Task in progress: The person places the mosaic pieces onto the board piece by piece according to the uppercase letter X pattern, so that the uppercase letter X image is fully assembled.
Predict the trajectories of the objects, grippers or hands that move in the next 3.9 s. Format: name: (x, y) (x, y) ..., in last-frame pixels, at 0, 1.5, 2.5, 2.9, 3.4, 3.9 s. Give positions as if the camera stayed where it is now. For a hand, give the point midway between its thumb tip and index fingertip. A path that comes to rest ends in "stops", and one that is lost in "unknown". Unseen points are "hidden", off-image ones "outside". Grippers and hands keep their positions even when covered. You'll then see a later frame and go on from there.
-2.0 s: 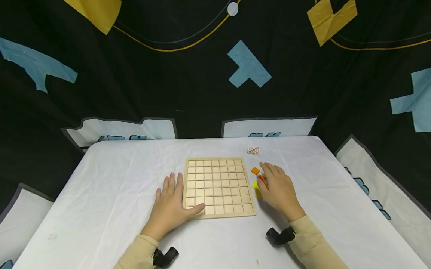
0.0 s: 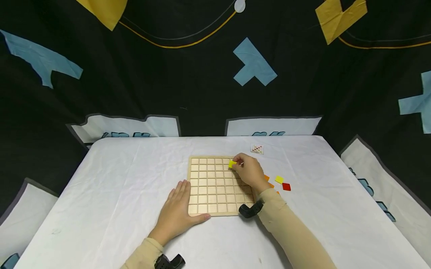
yellow square tile: (232, 164) (202, 167) stops
yellow square tile: (279, 179) (279, 179) (279, 179) (280, 179) (281, 179) (271, 173)
right hand: (227, 163) (199, 166) (232, 168) (263, 173) (274, 179) (265, 173)

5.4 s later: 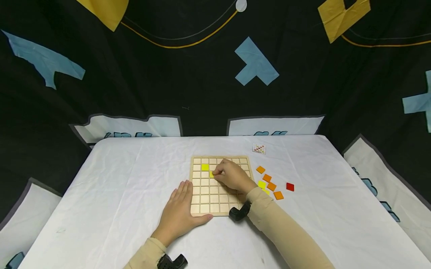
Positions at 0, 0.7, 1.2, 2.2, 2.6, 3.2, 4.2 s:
red square tile: (290, 187) (290, 186) (291, 186) (239, 177) (223, 180) stops
right hand: (209, 175) (246, 176) (282, 184) (232, 177) (216, 180) (228, 180) (253, 181)

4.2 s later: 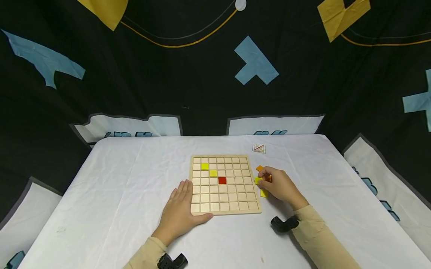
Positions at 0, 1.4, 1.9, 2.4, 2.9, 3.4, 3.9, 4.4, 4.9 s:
yellow square tile: (259, 181) (232, 188) stops
yellow square tile: (264, 194) hidden (264, 193) (259, 189) (242, 195) stops
orange square tile: (260, 169) (260, 169) (260, 169) (260, 169) (260, 169) (260, 169) (260, 169) (259, 168) (242, 165)
right hand: (253, 181) (235, 187) (257, 191) (252, 189) (236, 195) (238, 191) (255, 169) (253, 167) (237, 163)

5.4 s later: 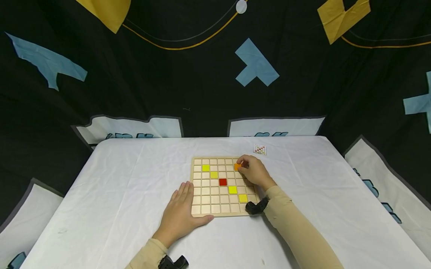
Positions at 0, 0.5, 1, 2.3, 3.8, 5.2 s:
orange square tile: hidden hidden hidden (267, 179) (230, 175) (230, 175)
right hand: (232, 165) (233, 170) (237, 171) (264, 177) (225, 174) (260, 183)

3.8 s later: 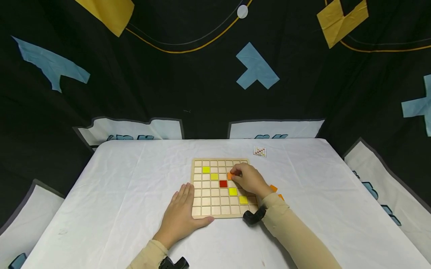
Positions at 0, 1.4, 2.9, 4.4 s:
orange square tile: (273, 188) (268, 186) (215, 192) (215, 192)
right hand: (225, 176) (260, 185) (209, 191) (272, 199)

